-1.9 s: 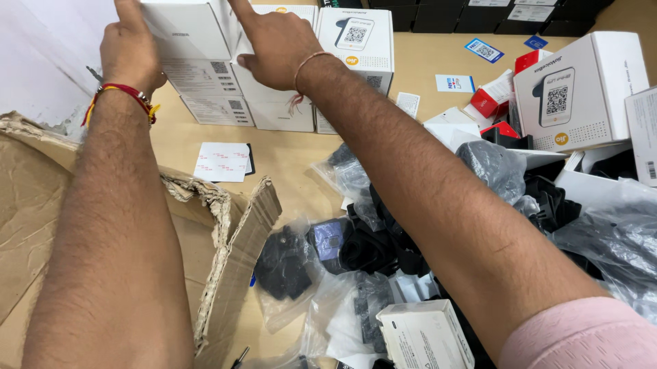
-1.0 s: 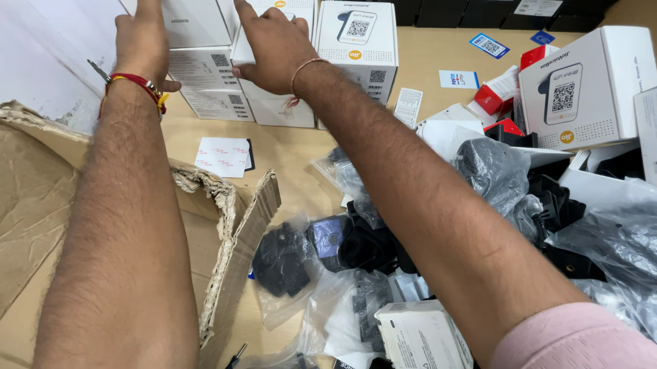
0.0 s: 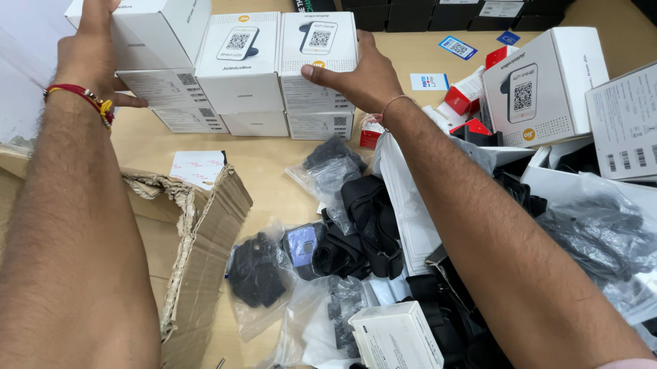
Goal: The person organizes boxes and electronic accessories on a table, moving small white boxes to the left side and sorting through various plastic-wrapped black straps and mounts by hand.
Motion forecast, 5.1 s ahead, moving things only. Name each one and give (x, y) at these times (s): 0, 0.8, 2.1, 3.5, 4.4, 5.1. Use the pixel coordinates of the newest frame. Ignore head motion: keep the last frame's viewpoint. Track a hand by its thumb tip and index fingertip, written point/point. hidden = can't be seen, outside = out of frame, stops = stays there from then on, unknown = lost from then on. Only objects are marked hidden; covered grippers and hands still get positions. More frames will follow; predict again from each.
white Jio box: (149, 29) (149, 27) (177, 31) (95, 12) stops
white Jio box: (318, 57) (316, 55) (316, 57) (319, 76) stops
white Jio box: (624, 123) (624, 123) (624, 123) (624, 123) (577, 78) (351, 131)
left hand: outside/(116, 35) outside/(106, 20) (197, 99)/(154, 12) (395, 200)/(380, 137) (479, 265)/(419, 175) (315, 152)/(336, 131)
right hand: (309, 76)/(353, 36) (310, 74)/(345, 27) (327, 117)/(334, 26) (493, 153)/(477, 86) outside (403, 270)/(449, 78)

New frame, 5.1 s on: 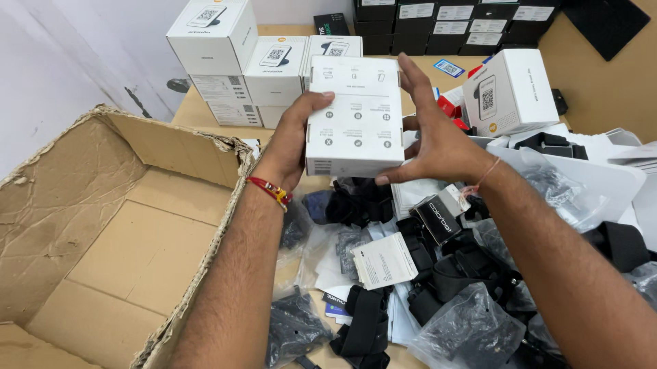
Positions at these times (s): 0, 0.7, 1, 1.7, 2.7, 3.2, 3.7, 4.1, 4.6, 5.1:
white Jio box: (354, 115) (287, 25) (266, 30) (273, 29) (259, 40) stops
white Jio box: (509, 92) (509, 92) (509, 92) (509, 92) (346, 28) (328, 29) (324, 24) (322, 38) stops
left hand: (324, 97)/(340, 100) (229, 61)/(209, 10) (247, 67)/outside (246, 54)/(240, 18) (253, 48)/(234, 19) (258, 46)/(238, 16) (262, 51)/(242, 8) (430, 175)/(425, 152) (452, 279)/(442, 248) (454, 281)/(440, 246)
right hand: (380, 182)/(405, 54) (302, 55)/outside (280, 53)/outside (354, 83)/(360, 57) (369, 10)/outside (325, 56)/(342, 13) (340, 65)/(350, 23) (460, 209)/(463, 166) (638, 326)/outside outside

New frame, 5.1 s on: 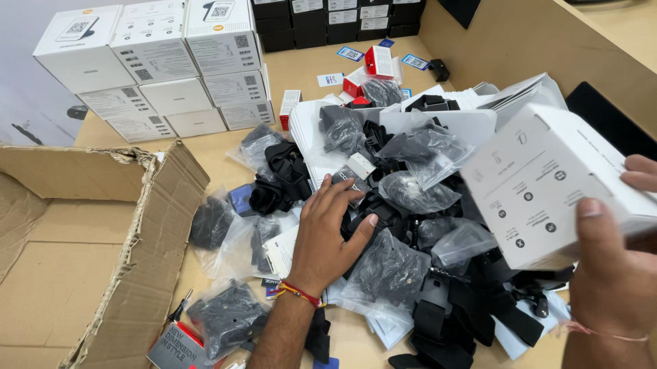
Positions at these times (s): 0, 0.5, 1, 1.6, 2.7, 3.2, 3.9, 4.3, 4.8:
white Jio box: (554, 187) (286, 174) (200, 131) outside (4, 20) hidden hidden hidden hidden
flat white device box with black edge: hidden hidden hidden hidden hidden outside outside (379, 356) outside
small grey and red box: (179, 348) (179, 348) (179, 348) (179, 348) (179, 348) (179, 348) (179, 348) (179, 348) (244, 348)
left hand: (374, 220)/(360, 196) (270, 179)/(252, 139) (172, 148)/(183, 119) (72, 132)/(66, 119) (103, 129)/(105, 122) outside/(167, 357) outside/(247, 357) outside/(353, 326) outside/(207, 291)
right hand: (579, 213)/(602, 188) (345, 249)/(363, 173) (283, 199)/(256, 107) outside (334, 261)/(318, 229) (408, 344)/(409, 316) (417, 360)/(409, 345) (433, 367)/(436, 328) outside

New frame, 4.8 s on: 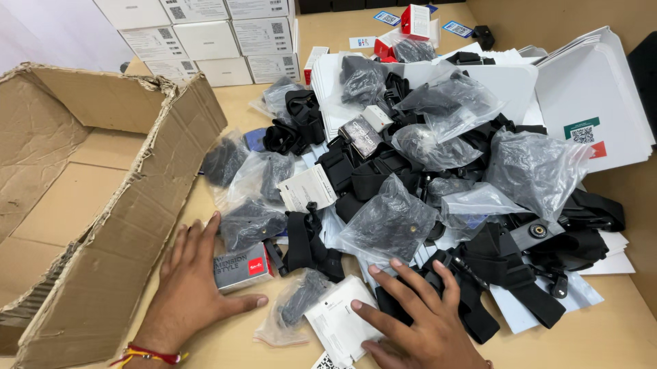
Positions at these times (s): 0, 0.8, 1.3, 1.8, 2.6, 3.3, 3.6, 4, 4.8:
torn open cardboard carton: (82, 200) (82, 200) (82, 200) (82, 200) (82, 200) (82, 200) (82, 200) (82, 200) (38, 189)
flat white device box with black edge: (344, 320) (365, 318) (418, 87) (385, 98) stops
small grey and red box: (243, 269) (353, 276) (356, 75) (290, 112) stops
plastic bag of black mounts: (249, 225) (314, 215) (289, 219) (272, 222) (282, 209) (264, 211) stops
large clear bag with black accessory: (388, 225) (388, 225) (407, 176) (405, 177) (405, 177) (405, 177) (405, 177) (405, 177) (398, 216)
small white printed box: (307, 190) (307, 190) (307, 190) (307, 190) (307, 190) (307, 190) (285, 174) (246, 172) (246, 172)
clear bag with round black mount: (223, 162) (223, 162) (223, 162) (223, 162) (223, 162) (214, 146) (228, 129) (186, 146) (186, 146)
small zip bag with black screw: (296, 304) (296, 304) (296, 304) (296, 304) (373, 252) (350, 306) stops
folded black strap with thumbscrew: (308, 244) (308, 244) (308, 244) (308, 244) (341, 267) (287, 271) stops
left hand: (264, 300)/(214, 209) (357, 267)/(333, 245) (326, 125)/(299, 77) (248, 316)/(237, 271) (354, 262)/(346, 236) (259, 161)/(204, 136) (261, 160)/(241, 138) (252, 160)/(195, 152) (104, 233)/(65, 211)
right hand: (364, 348)/(357, 307) (381, 315)/(384, 297) (454, 67)/(445, 70) (352, 355)/(336, 328) (392, 283)/(398, 274) (395, 248)/(396, 232) (358, 206)/(359, 183) (321, 180)/(328, 152) (296, 235)/(285, 183)

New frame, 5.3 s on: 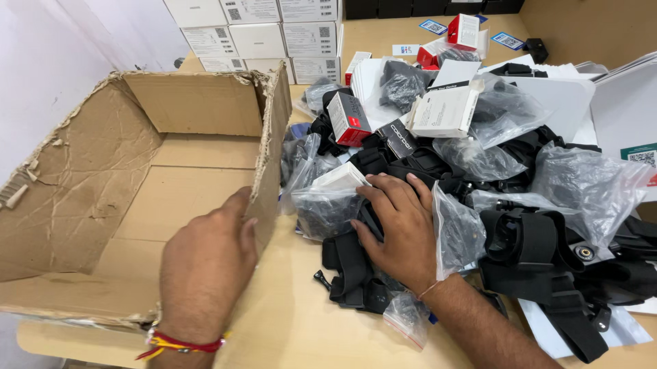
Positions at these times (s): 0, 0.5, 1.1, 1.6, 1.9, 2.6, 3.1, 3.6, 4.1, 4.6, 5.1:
plastic bag of black mounts: (323, 212) (323, 212) (339, 226) (380, 179) (374, 176) (316, 120) (241, 130) stops
black elastic strap with mount: (382, 164) (382, 164) (382, 164) hidden hidden hidden hidden (350, 164) (355, 173) (358, 171) (347, 173)
left hand: (253, 224)/(245, 190) (315, 225)/(303, 190) (341, 243)/(332, 211) (366, 161)/(344, 133) (369, 190)/(360, 163) (309, 161)/(309, 173) (303, 162)/(303, 173) (308, 170)/(318, 165) (319, 173)/(330, 171) (328, 181)/(339, 159) (341, 179)/(336, 168)
right hand: (357, 225)/(361, 191) (349, 236)/(349, 188) (358, 237)/(365, 204) (376, 215)/(405, 161) (392, 192)/(402, 158) (328, 149)/(350, 97) (286, 117)/(290, 80) (360, 180)/(353, 164) (361, 188)/(376, 133) (373, 172)/(372, 132) (371, 177)/(386, 137)

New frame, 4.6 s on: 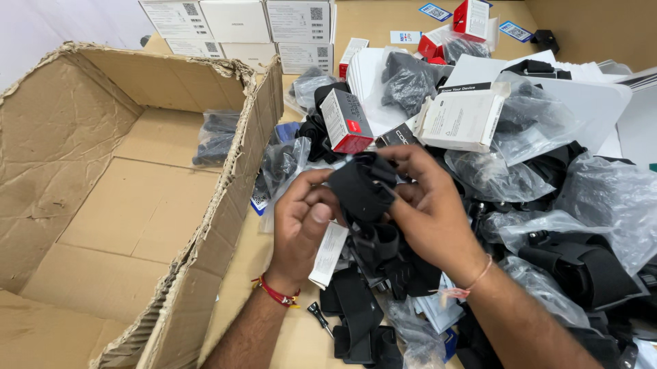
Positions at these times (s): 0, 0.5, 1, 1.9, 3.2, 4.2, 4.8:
black elastic strap with mount: (361, 190) (347, 191) (341, 193) (340, 194) (342, 199) (326, 193) (346, 203)
left hand: (326, 207)/(338, 173) (341, 200)/(334, 184) (350, 202)/(329, 175) (335, 204)/(326, 174) (354, 209)/(344, 174) (312, 180)/(316, 160) (353, 203)/(348, 175)
right hand: (381, 193)/(381, 144) (377, 198)/(397, 151) (360, 206)/(367, 180) (366, 201)/(372, 170) (367, 210)/(350, 194) (363, 217)/(342, 201) (365, 211)/(357, 202)

